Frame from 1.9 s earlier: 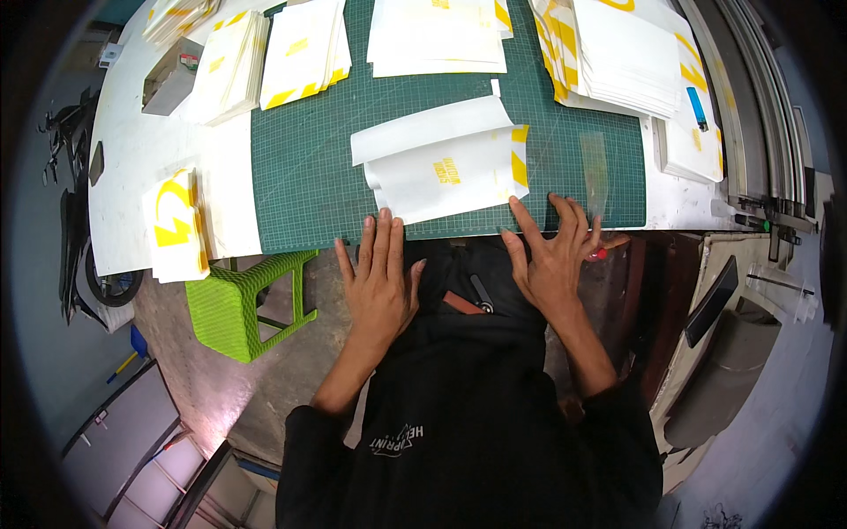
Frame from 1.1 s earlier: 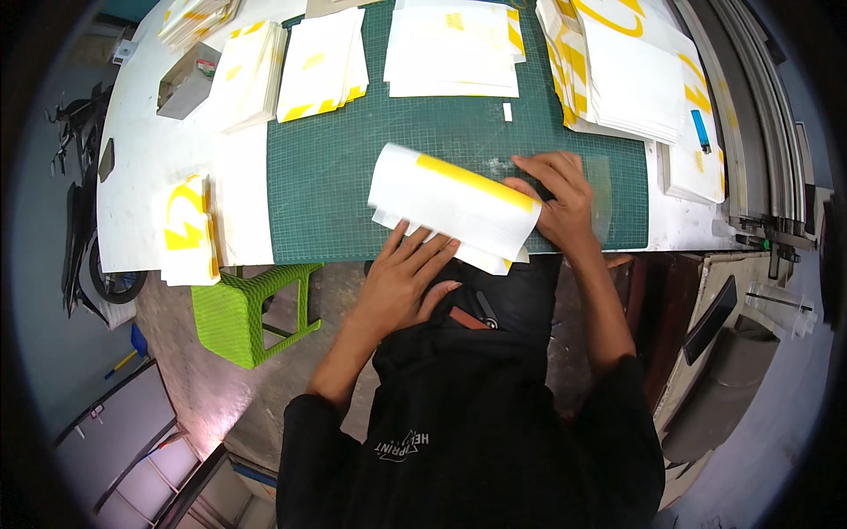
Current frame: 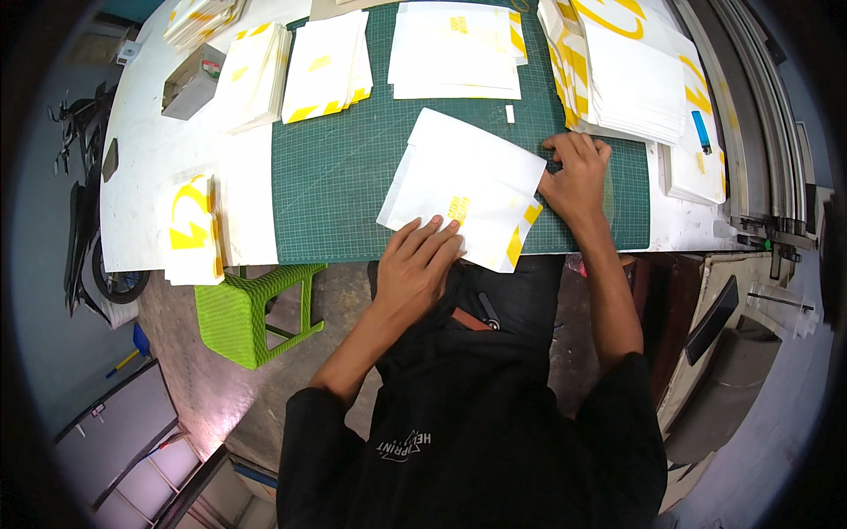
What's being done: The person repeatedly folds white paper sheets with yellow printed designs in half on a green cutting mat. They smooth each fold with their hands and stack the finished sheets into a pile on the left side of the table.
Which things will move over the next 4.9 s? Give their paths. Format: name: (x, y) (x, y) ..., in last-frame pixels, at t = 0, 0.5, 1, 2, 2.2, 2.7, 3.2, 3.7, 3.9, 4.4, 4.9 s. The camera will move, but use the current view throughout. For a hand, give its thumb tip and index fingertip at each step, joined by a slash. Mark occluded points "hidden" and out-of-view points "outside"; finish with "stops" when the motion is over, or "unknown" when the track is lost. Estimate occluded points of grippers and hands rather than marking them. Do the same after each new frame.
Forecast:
left hand: (449, 258)/(458, 239) (469, 245)/(463, 187) (476, 247)/(457, 184) (465, 235)/(469, 161) (466, 236)/(468, 158) (488, 208)/(465, 154) (498, 217)/(478, 158) (460, 230)/(459, 171) (467, 217)/(443, 161) (450, 226)/(443, 174) (435, 202)/(437, 161)
right hand: (536, 162)/(545, 149) (545, 174)/(552, 148) (475, 290)/(480, 252) (492, 219)/(494, 184) (491, 222)/(494, 184) (511, 227)/(512, 191) (519, 212)/(521, 176) (517, 230)/(517, 198) (516, 204)/(516, 173) (497, 210)/(496, 177) (487, 185)/(496, 160)

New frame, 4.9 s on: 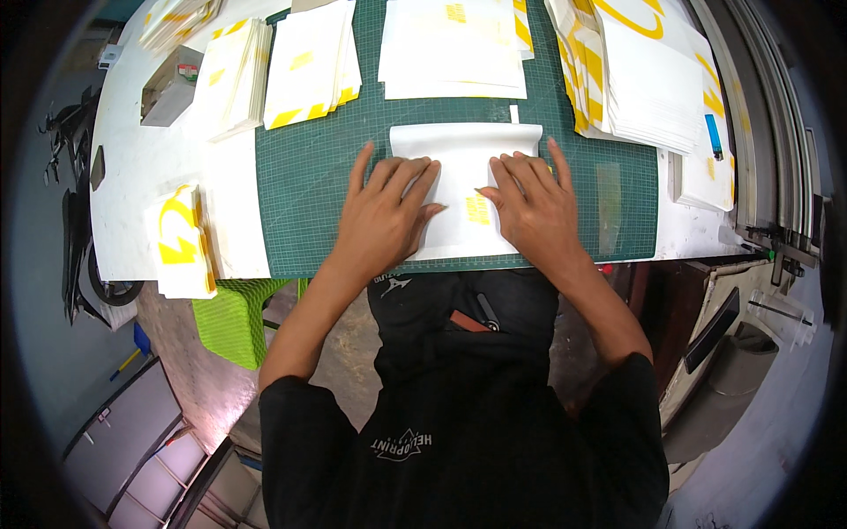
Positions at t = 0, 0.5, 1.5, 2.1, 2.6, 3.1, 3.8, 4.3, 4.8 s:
left hand: (431, 208)/(433, 165) (432, 204)/(418, 149) (432, 205)/(441, 153) (458, 244)/(467, 192) (464, 257)/(468, 205) (442, 246)/(483, 214) (458, 255)/(417, 196) unknown
right hand: (487, 191)/(497, 164) (491, 189)/(510, 149) (482, 229)/(493, 171) (501, 235)/(497, 191) (521, 248)/(501, 201) (546, 208)/(563, 171) (473, 222)/(472, 166) (504, 209)/(503, 153) (528, 188)/(548, 159)

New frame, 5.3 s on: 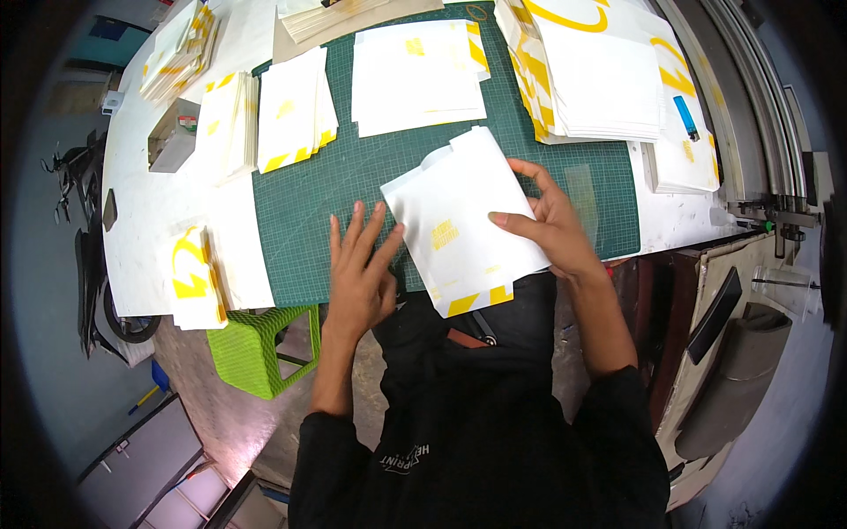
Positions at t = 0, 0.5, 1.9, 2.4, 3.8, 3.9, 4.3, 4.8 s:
white paper sheet with yellow print: (466, 221) (483, 243) (433, 201) (435, 196) (435, 212) (435, 212) (435, 212) (429, 216)
left hand: (392, 265)/(400, 227) (434, 276)/(444, 260) (368, 207)/(348, 187) (379, 202)/(377, 201) (391, 254)/(380, 190) (391, 255)/(380, 191) (390, 254)/(380, 191) (365, 232)/(355, 206)
right hand: (492, 219)/(503, 169) (521, 213)/(513, 181) (498, 210)/(507, 187) (498, 200)/(499, 198) (467, 234)/(461, 216) (483, 229)/(479, 211) (500, 223)/(495, 207) (482, 211)/(505, 206)

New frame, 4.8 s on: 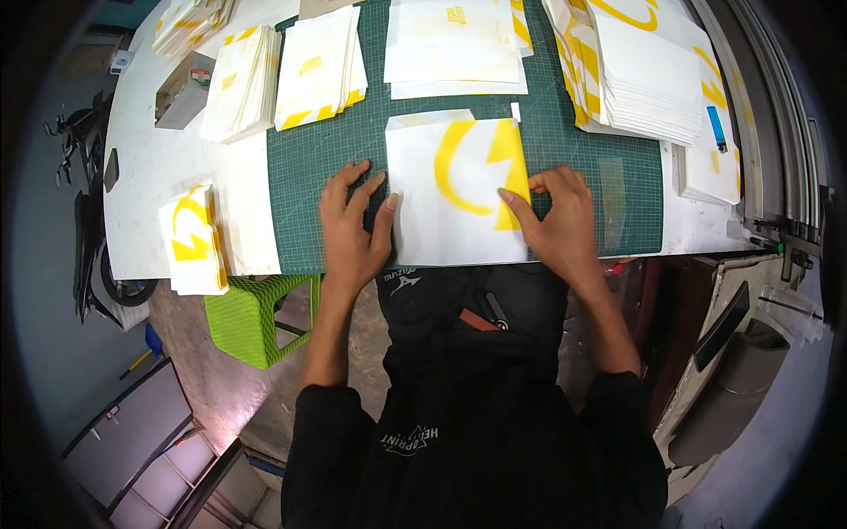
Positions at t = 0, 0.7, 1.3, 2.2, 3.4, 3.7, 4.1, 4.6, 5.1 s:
white paper sheet with yellow print: (457, 189) (489, 177) (482, 182) (468, 195) (467, 180) (468, 180) (468, 181) (471, 177) (474, 194)
left hand: (386, 200)/(377, 172) (429, 222)/(424, 209) (430, 222)/(423, 209) (416, 206)/(414, 205) (402, 200)/(403, 178) (403, 230)/(404, 186) (404, 207)/(395, 148) (411, 201)/(404, 135) (447, 254)/(446, 215)
right hand: (513, 190)/(536, 187) (538, 189)/(553, 157) (537, 205)/(549, 162) (533, 199)/(543, 160) (535, 197)/(533, 175) (549, 236)/(539, 187) (535, 204)/(534, 136) (537, 185)/(549, 110) (495, 234)/(502, 187)

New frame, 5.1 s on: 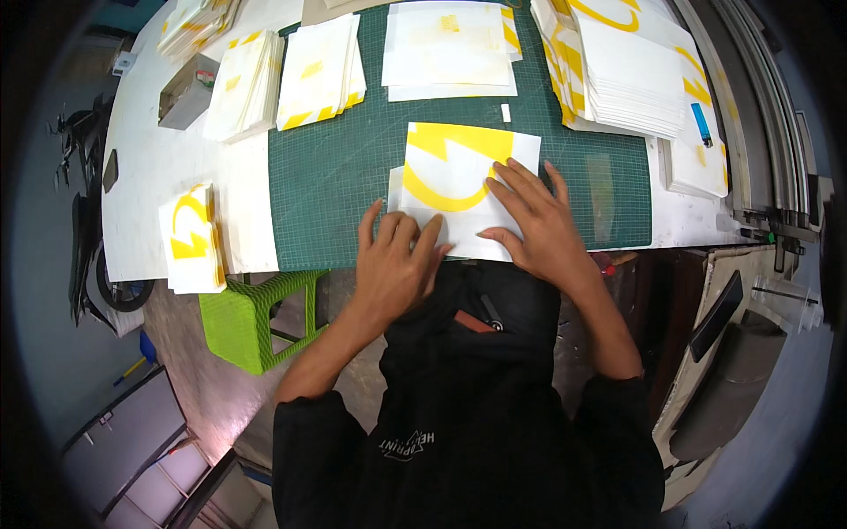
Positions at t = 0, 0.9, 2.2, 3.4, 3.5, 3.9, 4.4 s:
white paper sheet with yellow print: (466, 192) (467, 198) (464, 210) (463, 209) (464, 208) (466, 209) (460, 213)
left hand: (441, 251)/(439, 212) (441, 237)/(457, 209) (454, 279)/(454, 242) (456, 286)/(447, 243) (481, 291)/(462, 240) (509, 292)/(488, 236) (508, 297)/(492, 245)
right hand: (487, 230)/(493, 185) (502, 237)/(487, 219) (488, 273)/(491, 246) (515, 264)/(524, 238) (513, 265)/(523, 237) (518, 265)/(526, 239) (455, 203)/(441, 174)

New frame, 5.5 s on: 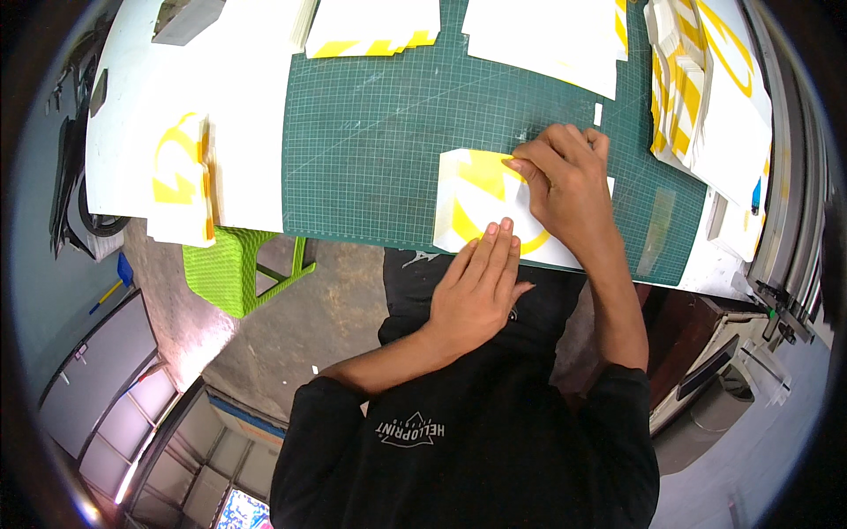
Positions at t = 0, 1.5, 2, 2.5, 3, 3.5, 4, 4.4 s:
white paper sheet with yellow print: (520, 208) (520, 207) (518, 206) (521, 202) (522, 201) (521, 202) (495, 141) outside
clear plastic creasing strip: (656, 231) (656, 231) (656, 223) (518, 228) (510, 173) (647, 214) (669, 239) (669, 239)
left hand: (521, 293)/(514, 244) (473, 235)/(474, 163) (474, 236)/(467, 161) (475, 241)/(466, 158) (471, 240)/(467, 157) (504, 253)/(514, 177) (405, 179)/(409, 151) (327, 3)/outside
right hand: (516, 163)/(522, 160) (510, 170)/(516, 159) (638, 212)/(666, 208) (522, 235)/(538, 211) (500, 180)/(518, 150) (652, 215)/(677, 208) (615, 278)/(662, 229) (562, 77)/(556, 48)

